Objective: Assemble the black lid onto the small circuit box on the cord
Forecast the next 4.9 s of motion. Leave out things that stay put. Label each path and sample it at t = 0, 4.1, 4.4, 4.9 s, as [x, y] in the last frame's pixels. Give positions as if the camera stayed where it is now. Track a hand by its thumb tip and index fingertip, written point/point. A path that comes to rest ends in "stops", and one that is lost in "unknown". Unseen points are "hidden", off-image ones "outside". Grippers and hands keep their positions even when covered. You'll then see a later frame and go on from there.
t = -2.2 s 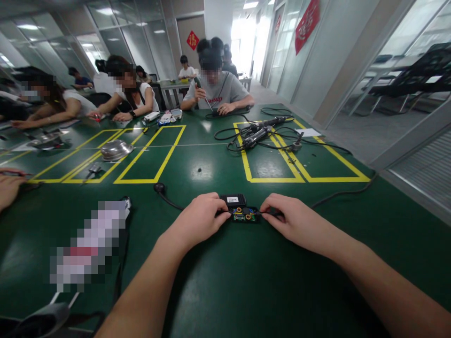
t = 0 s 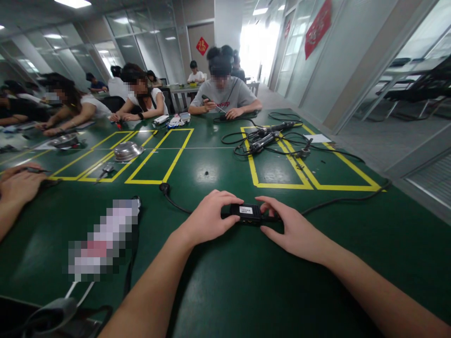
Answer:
black lid with white label: [246, 211] [234, 197] stops
left hand: [237, 217]/[245, 205] [230, 212]/[228, 213] [228, 213]/[230, 214] [229, 214]/[232, 216]
right hand: [262, 225]/[252, 200] [276, 225]/[273, 215] [265, 212]/[263, 215] [263, 215]/[258, 215]

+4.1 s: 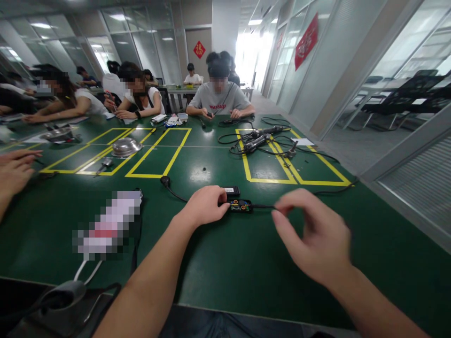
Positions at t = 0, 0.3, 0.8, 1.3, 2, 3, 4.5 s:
black lid with white label: [230, 192] [230, 192] [230, 192] [230, 192] [230, 192] [240, 199] [230, 193]
left hand: [225, 205]/[224, 206] [223, 206]/[225, 207] [224, 207]/[227, 209] [225, 205]/[228, 208] [223, 208]/[226, 209] [233, 206]/[238, 193] [223, 203]/[218, 209]
right hand: [265, 211]/[263, 203] [256, 205]/[254, 208] [254, 207]/[250, 208] [253, 206]/[249, 207] [253, 207]/[250, 209] [253, 212]/[248, 191] [257, 203]/[262, 209]

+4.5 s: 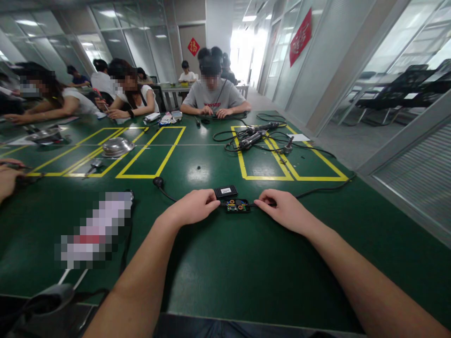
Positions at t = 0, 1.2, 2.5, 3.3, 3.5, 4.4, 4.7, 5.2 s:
black lid with white label: [225, 192] [228, 192] [237, 203] [224, 193] [224, 193] [224, 192] [234, 192] [238, 204]
left hand: [218, 202]/[214, 208] [222, 198]/[223, 192] [233, 211]/[239, 201] [219, 200]/[207, 211] [220, 198]/[208, 209] [222, 196]/[224, 187] [228, 196]/[232, 186] [233, 211]/[239, 199]
right hand: [254, 201]/[259, 208] [255, 202]/[259, 206] [246, 208]/[242, 201] [252, 200]/[263, 210] [250, 199]/[265, 210] [252, 198]/[262, 206] [255, 193]/[260, 205] [247, 199]/[258, 204]

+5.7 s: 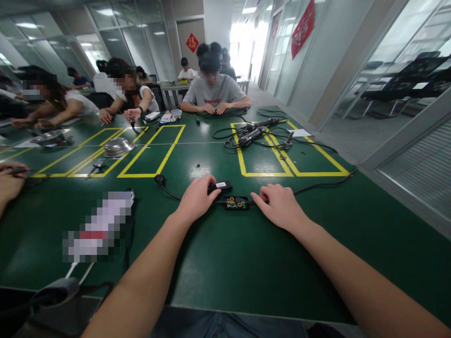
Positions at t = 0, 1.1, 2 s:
black lid with white label: [221, 186] [219, 187] [237, 200]
left hand: [217, 191]/[217, 185] [218, 194]/[205, 204] [233, 211]/[237, 197]

